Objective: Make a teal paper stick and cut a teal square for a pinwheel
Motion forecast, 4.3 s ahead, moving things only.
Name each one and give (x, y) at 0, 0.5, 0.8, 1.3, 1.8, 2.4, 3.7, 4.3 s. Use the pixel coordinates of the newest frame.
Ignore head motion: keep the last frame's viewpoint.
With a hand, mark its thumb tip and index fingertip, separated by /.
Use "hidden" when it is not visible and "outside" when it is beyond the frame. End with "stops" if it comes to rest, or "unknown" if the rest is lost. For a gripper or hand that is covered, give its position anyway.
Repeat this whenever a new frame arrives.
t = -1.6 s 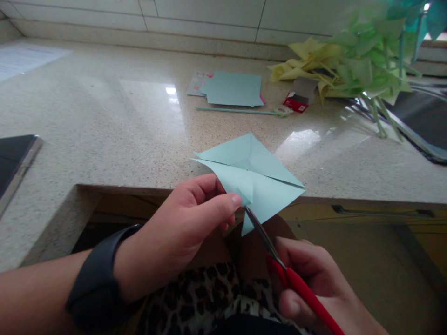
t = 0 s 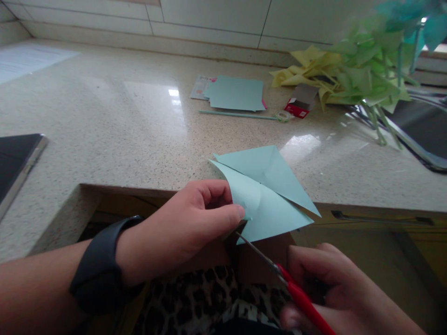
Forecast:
teal paper square with diagonal cuts: (263, 187) (266, 178) (268, 175) (270, 180) (264, 185) (260, 178) (255, 182) (259, 185)
red-handled scissors: (284, 274) (306, 280) (314, 273) (327, 262) (340, 242) (331, 221) (321, 233) (368, 243)
left hand: (252, 213)/(247, 219) (252, 192)/(246, 215) (246, 188)/(242, 214) (259, 217)/(254, 220) (263, 231)/(262, 228) (227, 178)/(227, 185) (255, 246)/(268, 228) (257, 249)/(246, 234)
right hand: (276, 321)/(305, 310) (310, 321)/(300, 296) unknown

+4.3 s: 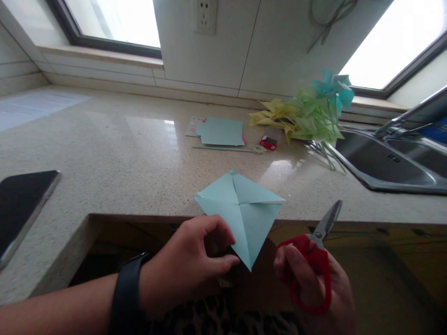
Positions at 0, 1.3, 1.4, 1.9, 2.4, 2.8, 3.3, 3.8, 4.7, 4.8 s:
teal paper square with diagonal cuts: (240, 207) (242, 202) (242, 202) (245, 202) (234, 202) (247, 197) (239, 197) stops
red-handled scissors: (313, 248) (271, 245) (272, 245) (273, 231) (267, 226) (279, 221) (272, 227) (266, 226) (265, 220) (266, 220)
left hand: (240, 261)/(231, 250) (243, 248)/(245, 248) (243, 245)/(243, 245) (241, 234)/(237, 246) (242, 252)/(243, 261) (240, 237)/(227, 236) (232, 219)/(231, 225) (238, 225)/(233, 231) (247, 239)/(240, 234) (249, 237)/(243, 230)
right hand: (281, 244)/(280, 261) (244, 252)/(254, 260) (246, 254)/(253, 260) (246, 241)/(249, 239) (239, 234)/(246, 237) (250, 223)/(252, 227) (239, 238)/(244, 232) (236, 244)/(248, 238) (240, 232)/(247, 236) (240, 232)/(248, 237)

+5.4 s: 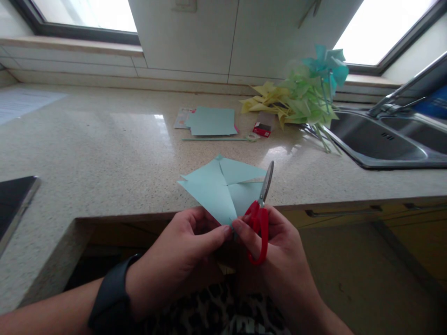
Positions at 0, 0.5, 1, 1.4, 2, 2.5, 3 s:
red-handled scissors: (261, 208) (261, 209) (260, 209) (262, 211) (263, 217) stops
left hand: (243, 229)/(236, 224) (242, 229)/(238, 233) (245, 232)/(244, 233) (247, 229)/(242, 239) (246, 237)/(246, 239) (243, 236)/(240, 247) (245, 240)/(245, 245)
right hand: (234, 223)/(244, 228) (234, 224)/(243, 227) (231, 226)/(243, 227) (243, 223)/(253, 233) (237, 233)/(251, 238) (235, 242)/(249, 236) (235, 239)/(248, 237)

